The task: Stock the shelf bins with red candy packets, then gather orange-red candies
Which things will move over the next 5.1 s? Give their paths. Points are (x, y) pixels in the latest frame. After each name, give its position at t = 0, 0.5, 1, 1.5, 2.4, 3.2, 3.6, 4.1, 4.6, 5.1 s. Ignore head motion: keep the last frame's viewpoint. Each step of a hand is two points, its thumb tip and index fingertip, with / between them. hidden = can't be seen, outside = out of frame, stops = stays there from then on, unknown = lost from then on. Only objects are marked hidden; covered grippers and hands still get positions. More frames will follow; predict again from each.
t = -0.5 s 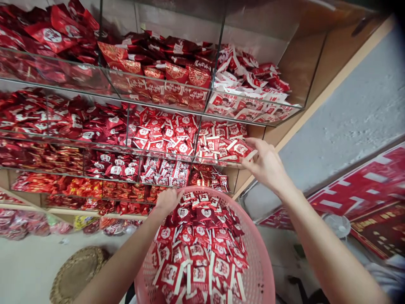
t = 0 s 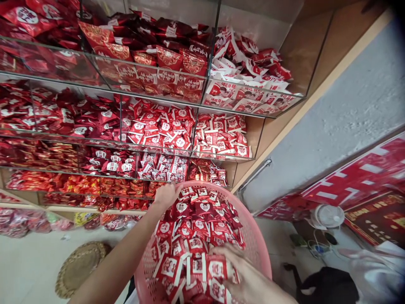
pink plastic basket of candy packets: (202, 247) (201, 241) (203, 236) (204, 238) (202, 247) (202, 238) (203, 237) (203, 246) (203, 246) (201, 250)
red and white candy packet: (217, 269) (220, 261) (219, 255) (219, 258) hidden hidden hidden hidden hidden hidden
red and white candy packet: hidden hidden (212, 136) (212, 135) (224, 265) (220, 258) (220, 257) (219, 260) (220, 258) (211, 269)
red and white candy packet: hidden hidden hidden hidden hidden hidden (218, 146) (218, 142) (213, 230) (231, 258)
right hand: (230, 283)/(213, 252) (217, 248)/(208, 227) (213, 137)/(219, 126) (212, 139)/(217, 126) (236, 270)/(217, 250) (222, 179)/(218, 173) (217, 147)/(223, 145) (215, 144)/(225, 143) (216, 239)/(221, 237) (231, 263)/(228, 259)

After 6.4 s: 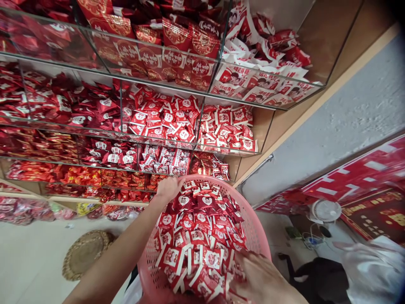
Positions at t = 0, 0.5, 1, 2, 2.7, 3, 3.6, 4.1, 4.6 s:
pink plastic basket of candy packets: (204, 241) (205, 240) (201, 235) (203, 236) (204, 240) (203, 240) (202, 233) (203, 232) (205, 239)
red and white candy packet: (237, 269) (233, 285) hidden hidden hidden hidden hidden hidden hidden
red and white candy packet: hidden hidden hidden (248, 141) (232, 252) (235, 262) (236, 257) stops
right hand: (239, 280)/(235, 269) (236, 276)/(231, 270) (241, 278)/(237, 262) (256, 130)/(255, 130) (242, 243)/(248, 250) (240, 251)/(250, 256) (244, 170)/(243, 170) (228, 145)/(221, 135) (230, 144)/(225, 136)

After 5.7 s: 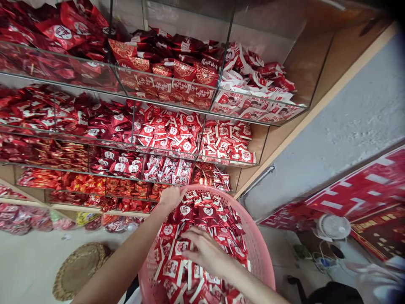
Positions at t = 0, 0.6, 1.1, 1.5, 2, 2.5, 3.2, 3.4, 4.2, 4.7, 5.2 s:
pink plastic basket of candy packets: (206, 251) (204, 246) (205, 250) (207, 253) (206, 252) (205, 246) (207, 251) (207, 253) (208, 253) (207, 249) (206, 237)
red and white candy packet: hidden hidden (245, 153) (244, 157) (245, 156) (243, 153) (249, 155) (238, 167) (190, 285) (190, 290) hidden
right hand: (183, 252)/(180, 237) (255, 152)/(253, 147) (238, 155)/(245, 148) (242, 157)/(246, 154) (242, 158)/(245, 154) (243, 159)/(242, 150) (251, 153)/(250, 156) (247, 169)/(244, 170) (200, 274)/(196, 274) (193, 303)/outside (218, 238)/(216, 240)

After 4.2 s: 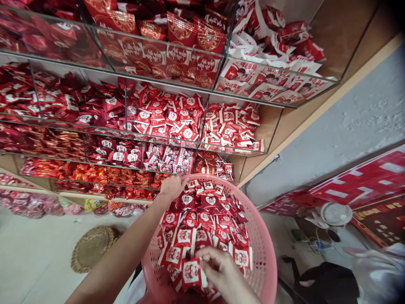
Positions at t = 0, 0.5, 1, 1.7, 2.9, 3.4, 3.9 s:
pink plastic basket of candy packets: (209, 241) (208, 237) (207, 225) (204, 210) (205, 225) (204, 235) (205, 233)
red and white candy packet: hidden hidden hidden (226, 114) (216, 208) (226, 243) (205, 262)
right hand: (201, 262)/(197, 261) (194, 288)/(199, 290) (220, 230)/(217, 231) (229, 121)/(225, 110) (220, 216)/(213, 200) (232, 256)/(225, 241) (207, 264)/(204, 238)

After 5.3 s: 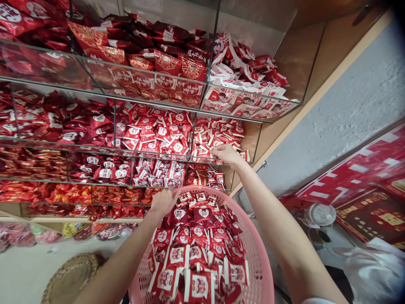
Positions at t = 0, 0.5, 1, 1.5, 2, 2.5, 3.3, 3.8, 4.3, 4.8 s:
pink plastic basket of candy packets: (201, 253) (202, 254) (201, 255) (200, 255) (201, 256) (200, 249) (198, 243) (200, 244) (203, 256) (202, 255)
red and white candy packet: (212, 153) (216, 145) (224, 229) (232, 289) outside hidden hidden hidden hidden hidden
red and white candy packet: hidden hidden hidden hidden hidden hidden (227, 152) (231, 149) (202, 216) (166, 300)
right hand: (210, 152)/(213, 157) (223, 143)/(224, 147) (237, 226)/(237, 234) (240, 283)/(252, 294) outside (233, 214)/(234, 218) (223, 149)/(234, 146) (236, 141)/(230, 151) unknown

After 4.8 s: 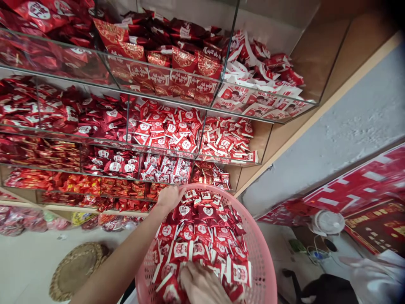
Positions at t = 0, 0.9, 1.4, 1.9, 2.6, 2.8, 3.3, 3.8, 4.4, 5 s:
pink plastic basket of candy packets: (206, 251) (203, 239) (205, 242) (205, 251) (204, 253) (204, 252) (203, 244) (204, 242) (206, 249) (207, 250)
red and white candy packet: hidden (233, 151) (235, 151) (246, 151) (230, 275) (228, 279) (229, 275) (229, 278) (228, 282) hidden
red and white candy packet: hidden hidden hidden hidden hidden hidden hidden (223, 153) (206, 192) (184, 273)
right hand: outside/(179, 277) (232, 151)/(237, 147) (240, 148)/(240, 150) (252, 147)/(252, 150) (235, 257)/(242, 267) (232, 263)/(235, 272) (236, 190)/(235, 196) (223, 148)/(224, 153) (220, 187)/(222, 191) (193, 263)/(199, 268)

